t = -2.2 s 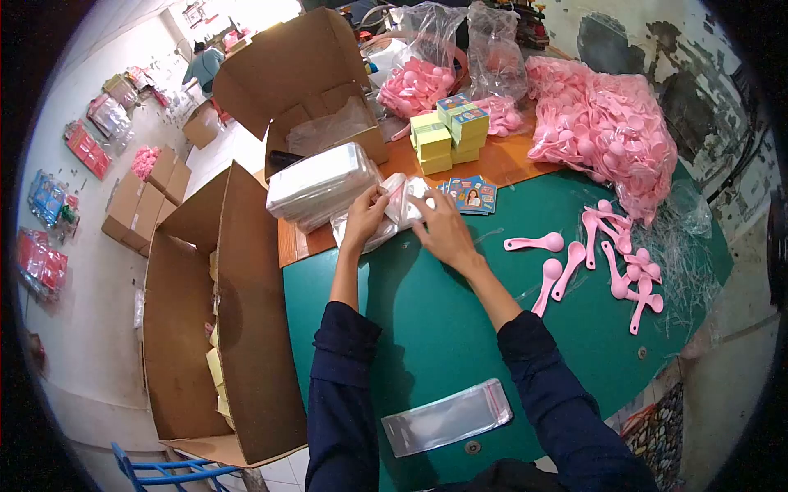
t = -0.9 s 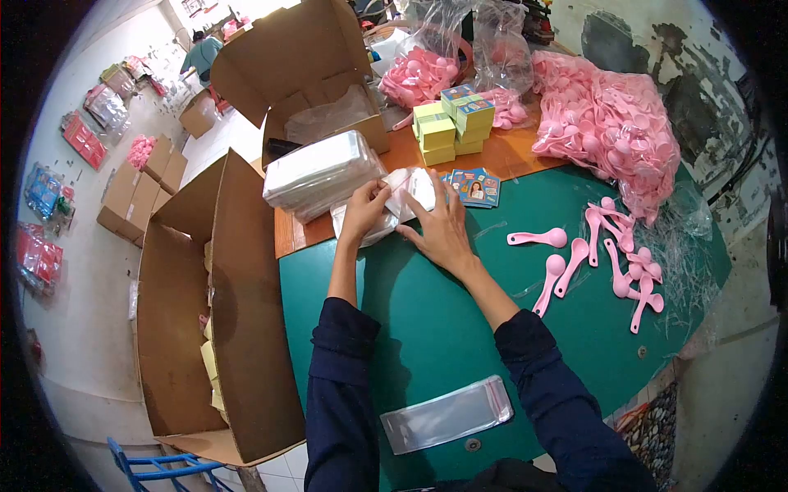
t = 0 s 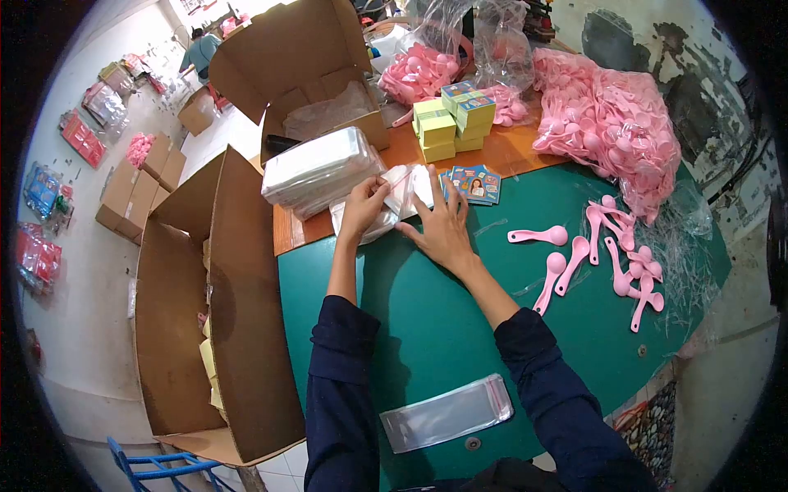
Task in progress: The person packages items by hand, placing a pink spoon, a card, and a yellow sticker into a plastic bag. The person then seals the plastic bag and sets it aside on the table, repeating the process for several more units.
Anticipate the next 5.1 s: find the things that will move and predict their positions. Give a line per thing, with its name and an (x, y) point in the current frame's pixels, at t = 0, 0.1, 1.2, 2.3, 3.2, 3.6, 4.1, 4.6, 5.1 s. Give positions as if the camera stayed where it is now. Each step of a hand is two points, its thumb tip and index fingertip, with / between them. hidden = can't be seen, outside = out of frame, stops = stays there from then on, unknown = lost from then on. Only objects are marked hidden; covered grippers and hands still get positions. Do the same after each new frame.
stack of clear plastic bags: (447, 413) (447, 413) (447, 413) (456, 402) (467, 396) (456, 403) stops
small bunch of clear bags: (394, 194) (393, 194) (303, 295) (445, 426) hidden hidden hidden hidden hidden
pink plastic spoon: (573, 263) (573, 263) (573, 263) (573, 263) (547, 320) (534, 346) (528, 356) (525, 366) (495, 382)
pink plastic spoon: (550, 279) (550, 279) (550, 279) (550, 279) (547, 312) (541, 358) (486, 428) stops
pink plastic spoon: (539, 235) (539, 235) (539, 235) (539, 235) (536, 247) (549, 286) (569, 363) stops
left hand: (388, 184)/(389, 190) (387, 184)/(388, 189) (332, 335)/(311, 311) (404, 436)/(401, 425) (435, 450)/(450, 404) (443, 456)/(446, 409) (468, 406)/(463, 389) (454, 402)/(443, 385) (460, 401)/(462, 371)
right hand: (402, 227)/(415, 193) (404, 220)/(420, 189) (333, 357)/(332, 298) (502, 416)/(501, 403) (528, 278)/(539, 240) (549, 308)/(555, 288) (537, 379)/(528, 367) (554, 369)/(559, 353) (518, 388)/(521, 369)

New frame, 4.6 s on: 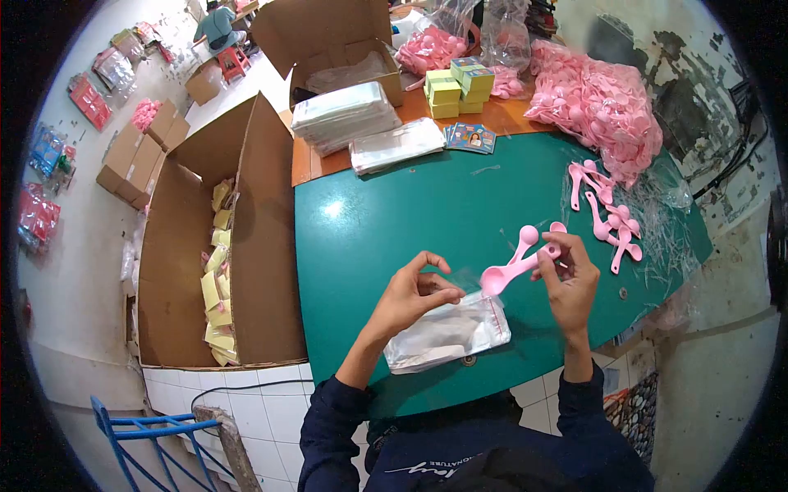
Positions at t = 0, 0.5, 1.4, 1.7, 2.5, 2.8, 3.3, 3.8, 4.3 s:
pink plastic spoon: (517, 268) (488, 271) (376, 243) (374, 257) (395, 286) (415, 254) (417, 233) (388, 217) (400, 235)
clear plastic bag: (457, 290) (464, 284) (389, 218) (390, 237) (410, 273) (421, 239) (423, 219) (410, 205) (421, 216)
picture card with yellow back: hidden hidden (479, 137) (457, 154) (430, 256) (419, 229) (410, 213) (386, 192) (398, 196)
left hand: (457, 290)/(447, 275) (464, 272)/(465, 250) (366, 193)/(399, 196) (386, 202)/(410, 212) (429, 237)/(415, 198) (398, 259)/(397, 197) (392, 228)/(375, 177) (360, 203)/(345, 168) (378, 237)/(376, 227)
right hand: (543, 252)/(545, 237) (514, 253)/(515, 233) (488, 136)/(491, 124) (476, 143)/(469, 132) (437, 248)/(437, 234) (445, 221)/(459, 215) (441, 213)/(450, 207) (447, 221)/(430, 204) (432, 229)/(430, 208)

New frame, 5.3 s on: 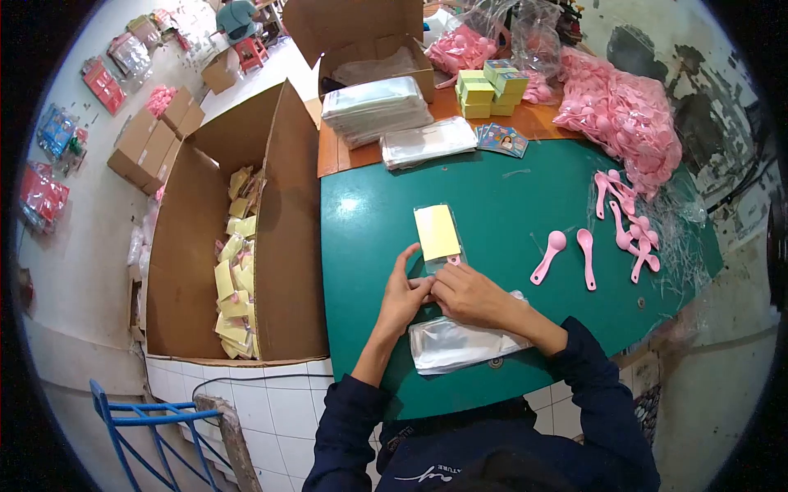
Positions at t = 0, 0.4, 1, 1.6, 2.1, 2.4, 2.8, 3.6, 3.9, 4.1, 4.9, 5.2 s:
pink plastic spoon: (453, 260) (454, 261) (458, 260) (469, 259) (466, 262) (465, 263) (432, 246) (406, 239) stops
pink plastic spoon: (549, 255) (549, 255) (549, 255) (549, 255) (549, 255) (549, 255) (544, 263) (544, 244) (522, 245) (508, 252) (457, 245) (438, 255)
clear plastic bag: (440, 241) (444, 249) (446, 247) (451, 241) (448, 243) (447, 244) (414, 226) (392, 219) stops
clear plastic bag: hidden hidden hidden hidden hidden hidden hidden (484, 299) (479, 288) (483, 283) (467, 233) (453, 235)
picture card with yellow back: (437, 231) (440, 233) (442, 233) (450, 234) (446, 238) (445, 237) (412, 220) (390, 215) stops
left hand: (431, 279)/(417, 250) (434, 281)/(439, 268) (433, 273)/(439, 264) (449, 271)/(443, 268) (444, 269)/(436, 267) (443, 268)/(435, 264) (412, 250)/(403, 225) (483, 300)/(477, 293) (472, 286)/(466, 276) (470, 283)/(467, 271) (441, 225)/(462, 228) (428, 215)/(449, 220)
right hand: (444, 299)/(443, 292) (617, 180)/(616, 183) (469, 274)/(471, 257) (482, 261)/(484, 261) (476, 252)/(480, 252) (474, 256)/(470, 246) (542, 264)/(529, 253) (547, 219)/(541, 212) (542, 223)/(544, 210) (529, 233)/(532, 219) (511, 132)/(517, 130) (521, 139)/(526, 134)

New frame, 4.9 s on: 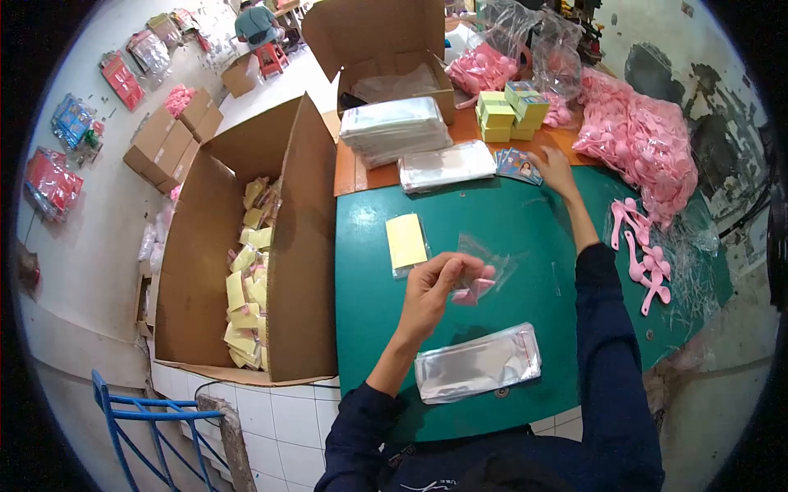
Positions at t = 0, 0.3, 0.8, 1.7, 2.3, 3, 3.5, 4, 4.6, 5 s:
pink plastic spoon: (473, 290) (456, 296) (451, 305) (483, 295) hidden hidden hidden hidden (491, 295) (490, 295)
clear plastic bag: (483, 271) (468, 270) (466, 289) (492, 287) (486, 256) (475, 262) (474, 269) stops
picture card with yellow back: (529, 171) (533, 170) (513, 253) (490, 280) (475, 246) (474, 253) (473, 262) stops
left hand: (457, 261)/(478, 264) (445, 250)/(466, 255) (460, 259)/(475, 268) (456, 290)/(459, 263) (445, 278)/(441, 255) (457, 296)/(457, 278) (464, 296)/(451, 278) (469, 298)/(453, 277) (466, 298)/(456, 280) (469, 321)/(460, 284)
right hand: (530, 158)/(536, 156) (540, 166)/(545, 161) (536, 245)/(524, 229) (512, 280)/(521, 279) (500, 273)/(502, 258) (479, 321)/(481, 309) (470, 325)/(471, 320) (478, 340)/(482, 331) (527, 333)/(531, 319) (481, 343)/(483, 331)

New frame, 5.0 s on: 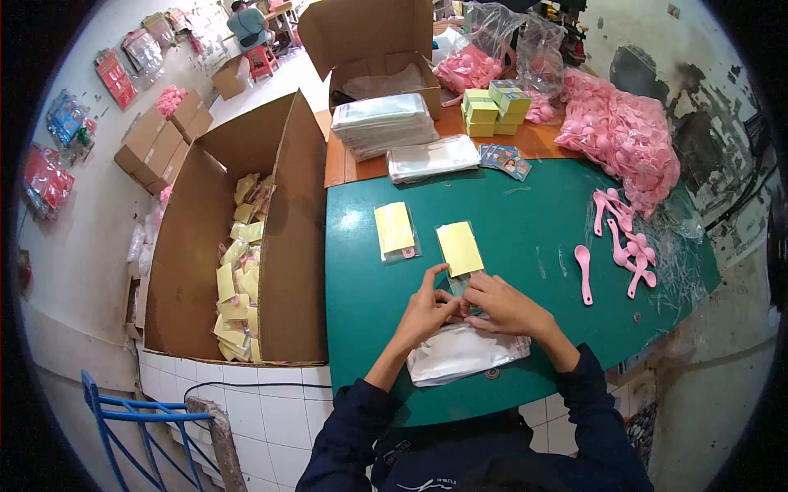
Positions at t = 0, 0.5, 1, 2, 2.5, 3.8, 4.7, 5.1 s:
pink plastic spoon: (477, 275) (474, 275) (476, 275) (470, 276) (477, 264) (474, 278) (429, 252) (429, 252)
pink plastic spoon: (585, 272) (585, 272) (585, 272) (585, 272) (585, 272) (585, 272) (585, 271) (539, 278)
clear plastic bag: (462, 256) (460, 254) (459, 254) (460, 259) (463, 256) (455, 254) (414, 222) (414, 222)
picture card with yellow back: (459, 247) (457, 245) (458, 246) (456, 245) (459, 241) (455, 249) (414, 216) (414, 216)
left hand: (457, 301)/(447, 266) (459, 299)/(445, 265) (461, 301)/(447, 265) (456, 290)/(461, 283) (444, 280)/(441, 263) (451, 283)/(444, 271) (487, 328)/(484, 311) (485, 332)/(485, 314)
right hand: (470, 322)/(471, 309) (473, 332)/(473, 318) (464, 318)/(468, 306) (640, 223)/(644, 205) (484, 278)/(489, 268) (478, 270)/(477, 257) (586, 297)/(596, 281) (559, 291)/(560, 284)

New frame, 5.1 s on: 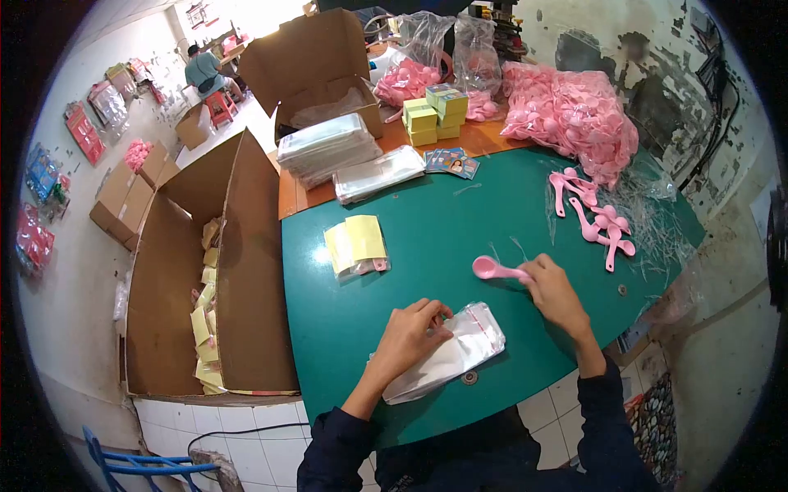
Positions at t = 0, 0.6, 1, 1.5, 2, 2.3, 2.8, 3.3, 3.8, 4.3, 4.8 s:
pink plastic spoon: (502, 271) (512, 276) (498, 295) (486, 294) (466, 282) (450, 297) (406, 264) (377, 263) (385, 278) stops
clear plastic bag: (448, 330) (451, 319) (451, 330) (431, 322) (432, 315) (437, 308) (408, 245) (385, 231) (403, 255) (398, 256) (394, 260)
picture card with yellow back: hidden hidden hidden hidden hidden hidden (436, 160) (465, 162) (444, 193) (449, 201) (442, 196)
left hand: (452, 335)/(448, 317) (444, 319)/(447, 300) (447, 331)/(442, 321) (411, 310)/(404, 301) (424, 309)/(416, 291) (429, 308)/(431, 285) (398, 219)/(421, 228) (360, 209)/(384, 214) (387, 226)/(403, 234) stops
right hand: (524, 278)/(525, 272) (536, 261)/(539, 247) (525, 278)/(528, 264) (508, 277)/(512, 263) (492, 268)/(501, 249) (467, 283)/(473, 259) (450, 178)/(436, 193) (470, 162)/(476, 152) (464, 179)/(456, 174) (461, 184)/(450, 179) (458, 178)/(447, 165)

